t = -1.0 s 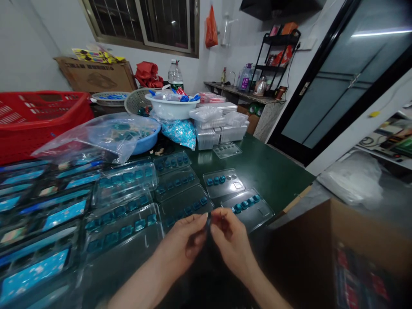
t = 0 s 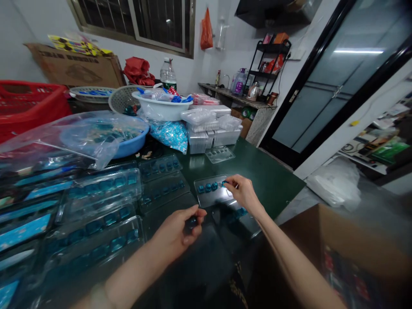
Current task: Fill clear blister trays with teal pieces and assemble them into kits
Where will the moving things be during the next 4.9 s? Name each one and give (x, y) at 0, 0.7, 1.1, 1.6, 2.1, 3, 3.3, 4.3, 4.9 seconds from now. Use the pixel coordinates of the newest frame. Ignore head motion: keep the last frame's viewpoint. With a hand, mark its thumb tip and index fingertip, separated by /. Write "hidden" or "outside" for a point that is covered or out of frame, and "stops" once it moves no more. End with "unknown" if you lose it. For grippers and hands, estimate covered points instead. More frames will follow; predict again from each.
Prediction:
teal plastic piece: (192, 221) (179, 218) hidden hidden hidden hidden hidden hidden hidden
teal plastic piece: (188, 228) (174, 224) hidden hidden hidden hidden hidden hidden hidden
left hand: (200, 206)/(205, 214) (189, 204)/(192, 209) (208, 190)/(204, 182) (209, 189)/(207, 185) (211, 191)/(208, 185) (215, 188)/(212, 184) stops
right hand: (225, 186)/(225, 185) (222, 183)/(222, 187) (221, 185)/(215, 181) (219, 186)/(215, 184) (218, 187)/(215, 184) (218, 188)/(217, 183) (219, 188)/(217, 183) (217, 187)/(217, 184) (210, 185)/(215, 182)

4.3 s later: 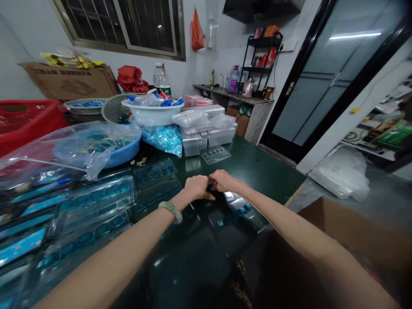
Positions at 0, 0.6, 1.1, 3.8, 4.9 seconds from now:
teal plastic piece: hidden hidden (183, 190) outside (156, 232)
left hand: (210, 191)/(205, 186) (209, 188)/(205, 186) (183, 169)/(195, 183) outside/(5, 279) (159, 231)/(165, 220)
right hand: (212, 188)/(212, 185) (205, 186)/(210, 183) (203, 180)/(200, 175) (47, 101)/(25, 92) (169, 234)/(160, 239)

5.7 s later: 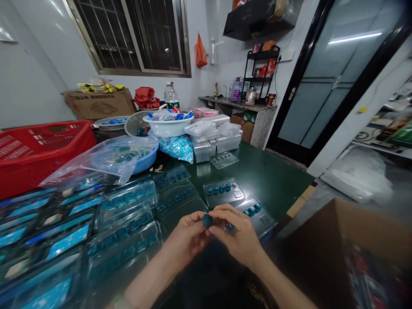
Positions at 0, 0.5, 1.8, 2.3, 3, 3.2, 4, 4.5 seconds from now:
clear blister tray: (224, 160) (224, 160) (224, 160) (224, 160) (224, 160) (224, 158) (212, 169) (205, 176)
teal plastic piece: (207, 221) (235, 184) stops
teal plastic piece: hidden hidden (203, 212) (203, 229) (235, 196) (242, 196) (212, 174) (197, 174)
left hand: (210, 218)/(212, 221) (218, 221)/(220, 211) (203, 211)/(206, 219) (206, 224)/(201, 236) (220, 171)/(220, 177) (224, 165)/(224, 162) unknown
right hand: (216, 225)/(210, 215) (237, 189)/(236, 184) (207, 217)/(203, 214) (203, 235)/(209, 232) (236, 202)/(234, 196) (244, 198)/(242, 194) (212, 176)/(210, 174) (195, 174)/(196, 173)

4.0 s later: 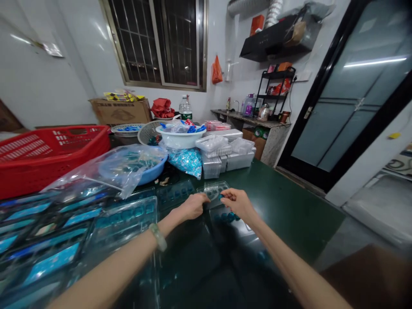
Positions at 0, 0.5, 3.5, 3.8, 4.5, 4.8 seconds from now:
clear blister tray: (222, 190) (211, 198) stops
teal plastic piece: (222, 197) (203, 192) (200, 199) stops
handful of teal pieces: hidden hidden (73, 278) (114, 286) outside outside
right hand: (222, 200)/(220, 195) (202, 193)/(204, 190) (154, 232)/(153, 218) (136, 270)/(138, 268) (164, 284)/(167, 287) (172, 283)/(172, 286)

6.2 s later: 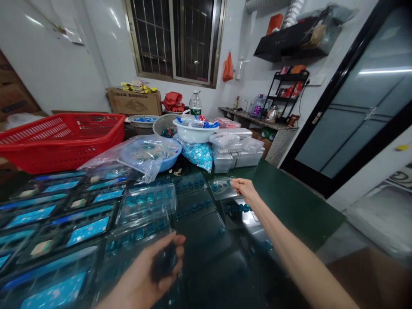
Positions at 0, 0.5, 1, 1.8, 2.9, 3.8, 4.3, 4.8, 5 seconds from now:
handful of teal pieces: (164, 262) (161, 260) (164, 260) (174, 245) (175, 257) (168, 270) (165, 281) (157, 274) (151, 282)
teal plastic piece: (231, 183) (222, 180) (219, 184) (221, 189) stops
teal plastic piece: hidden hidden hidden hidden (192, 253) (188, 263) (183, 272) (181, 268) (176, 262)
left hand: (176, 234)/(182, 238) (173, 235)/(179, 239) (174, 236)/(178, 237) (179, 227)/(186, 224) (191, 255)/(194, 264) (185, 270)/(187, 280) (180, 278)/(182, 291) (175, 274)/(175, 282) (170, 255)/(168, 267)
right hand: (230, 181)/(230, 182) (220, 180)/(221, 178) (219, 185)/(219, 182) (200, 221)/(197, 207) (196, 262)/(188, 260) (196, 263)/(185, 260) (192, 277)/(182, 290) (190, 262)/(185, 262) (184, 257)/(183, 258)

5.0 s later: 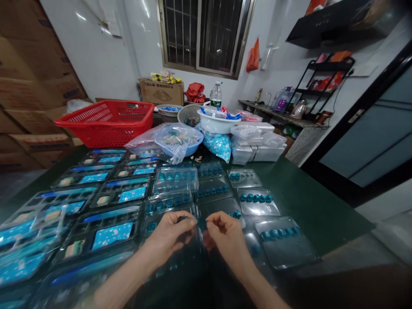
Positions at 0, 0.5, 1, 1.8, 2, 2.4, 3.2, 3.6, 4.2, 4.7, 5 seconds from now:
handful of teal pieces: (183, 233) (178, 229) (173, 241) (149, 261) (153, 258) (153, 251) (145, 218) (142, 205) (208, 214) (266, 229) (296, 222)
teal plastic piece: (202, 224) (193, 222) (186, 222) (193, 214) (175, 224) (167, 225) hidden hidden (223, 217) (285, 240) (314, 236)
small dark scissors: hidden hidden hidden hidden hidden hidden hidden (207, 155) (251, 233) (310, 271) (337, 266)
left hand: (197, 218)/(195, 227) (193, 225)/(192, 224) (185, 221)/(183, 232) (167, 230)/(168, 239) (165, 225)/(170, 233) (166, 220)/(168, 231) unknown
right hand: (208, 222)/(207, 223) (199, 225)/(196, 227) (193, 228)/(190, 218) (195, 221)/(195, 211) (181, 231)/(182, 221) (177, 234)/(168, 230) unknown

